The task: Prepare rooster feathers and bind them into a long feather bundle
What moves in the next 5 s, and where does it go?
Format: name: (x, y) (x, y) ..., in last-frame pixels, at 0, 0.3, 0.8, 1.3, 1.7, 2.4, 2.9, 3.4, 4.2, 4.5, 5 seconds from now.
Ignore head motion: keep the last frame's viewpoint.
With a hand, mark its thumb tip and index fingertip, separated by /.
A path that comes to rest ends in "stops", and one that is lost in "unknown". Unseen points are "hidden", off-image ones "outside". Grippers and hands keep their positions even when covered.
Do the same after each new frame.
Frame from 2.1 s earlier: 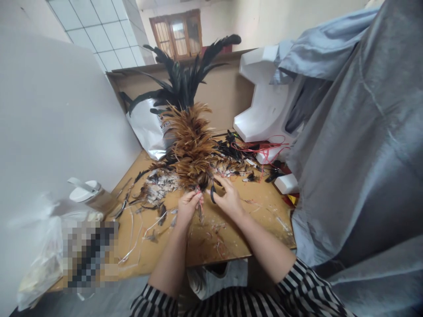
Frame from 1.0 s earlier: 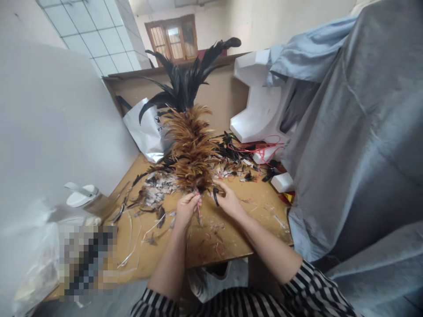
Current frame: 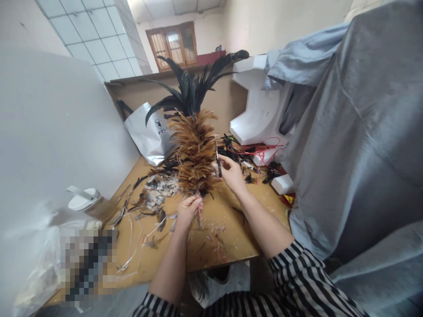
long brown and black feather bundle: (194, 138) (197, 139) (199, 141) (199, 140) (198, 140) (171, 139) (165, 142) (181, 139) (174, 137) (186, 136) (189, 136)
black-handled scissors: (218, 159) (220, 157) (222, 151) (221, 138) (226, 134) (211, 197) (209, 196) (207, 187) (208, 182) (209, 181) (210, 179)
left hand: (202, 200)/(202, 200) (202, 200)/(202, 201) (202, 200)/(202, 201) (202, 200)/(203, 202) (202, 200)/(202, 201) (196, 196)/(196, 197) stops
right hand: (213, 165)/(214, 157) (214, 162)/(216, 152) (215, 155)/(218, 146) (216, 141)/(217, 135) (220, 141)/(222, 134) (209, 203)/(210, 185) (208, 206)/(208, 190) (206, 193)/(207, 178) (206, 186)/(209, 172) (207, 186)/(209, 171) (211, 185)/(210, 170)

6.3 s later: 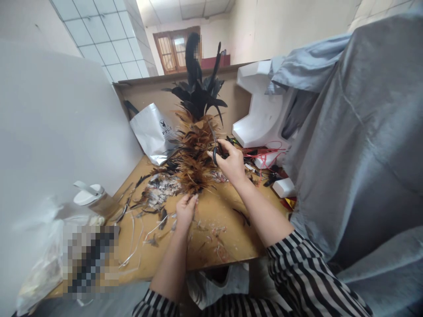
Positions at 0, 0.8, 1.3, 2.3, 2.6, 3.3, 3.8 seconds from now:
long brown and black feather bundle: (197, 138) (195, 137) (186, 135) (188, 136) (192, 134) (196, 135) (189, 135)
black-handled scissors: (215, 146) (222, 153) (215, 197) (212, 184) (206, 181) (209, 176) (217, 196)
right hand: (212, 153)/(216, 141) (216, 162)/(223, 143) (216, 209)/(216, 192) (215, 193)/(213, 177) (210, 189)/(206, 176) (213, 187)/(211, 171) (221, 205)/(218, 190)

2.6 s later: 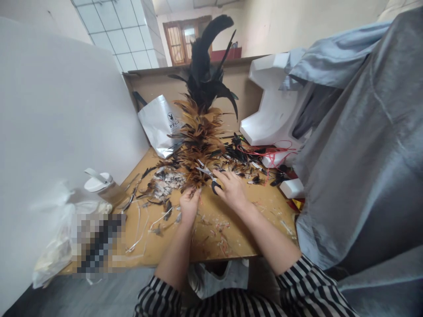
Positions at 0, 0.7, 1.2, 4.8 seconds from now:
black-handled scissors: (213, 176) (217, 171) (223, 192) (196, 192)
right hand: (216, 185)/(213, 171) (220, 183)/(219, 167) (227, 202)/(224, 186) (200, 201)/(186, 189)

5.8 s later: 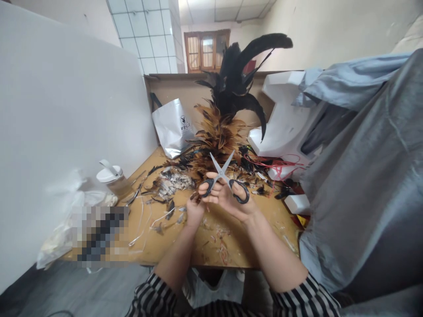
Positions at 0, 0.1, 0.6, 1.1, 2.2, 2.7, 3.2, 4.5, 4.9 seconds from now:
long brown and black feather bundle: (221, 132) (221, 132) (222, 130) (223, 129) (210, 137) (196, 134) (198, 132) (212, 138) (213, 139)
black-handled scissors: (222, 177) (220, 171) (215, 154) (205, 139) (241, 185) (230, 205) (223, 197) (233, 163) (240, 149)
right hand: (233, 183)/(208, 176) (229, 173)/(207, 170) (216, 154)/(202, 152) (205, 132)/(194, 137) (246, 206)/(224, 183) (225, 215)/(224, 202) (214, 203)/(213, 194) (223, 160)/(221, 155) (229, 144)/(226, 143)

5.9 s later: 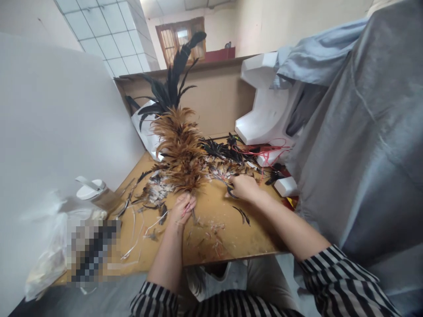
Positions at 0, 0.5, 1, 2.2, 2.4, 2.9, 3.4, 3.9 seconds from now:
long brown and black feather bundle: (178, 135) (185, 136) (185, 138) (193, 137) (202, 135) (195, 131) (186, 135) (205, 130)
black-handled scissors: (229, 185) (222, 196) (222, 197) (206, 199) (205, 203) (209, 205) (224, 203) (240, 202)
left hand: (190, 196)/(186, 203) (195, 193)/(197, 200) (195, 193)/(198, 197) (198, 193)/(198, 201) (200, 195)/(200, 202) (200, 196)/(201, 204) (196, 193)/(197, 196) (197, 196)/(197, 196)
right hand: (227, 196)/(231, 186) (226, 209)/(221, 194) (225, 205)/(225, 196) (202, 203)/(203, 194) (199, 207)/(199, 201) (207, 208)/(202, 205) unknown

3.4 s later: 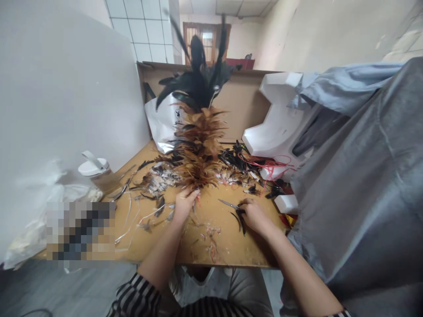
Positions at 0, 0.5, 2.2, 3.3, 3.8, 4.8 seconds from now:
long brown and black feather bundle: (200, 132) (221, 131) (211, 132) (238, 146) (237, 152) (237, 156)
black-handled scissors: (224, 207) (239, 209) stops
left hand: (199, 191)/(198, 195) (200, 195)/(199, 195) (206, 199)/(207, 197) (207, 202)/(207, 199) (207, 202)/(208, 199) (204, 202)/(208, 204)

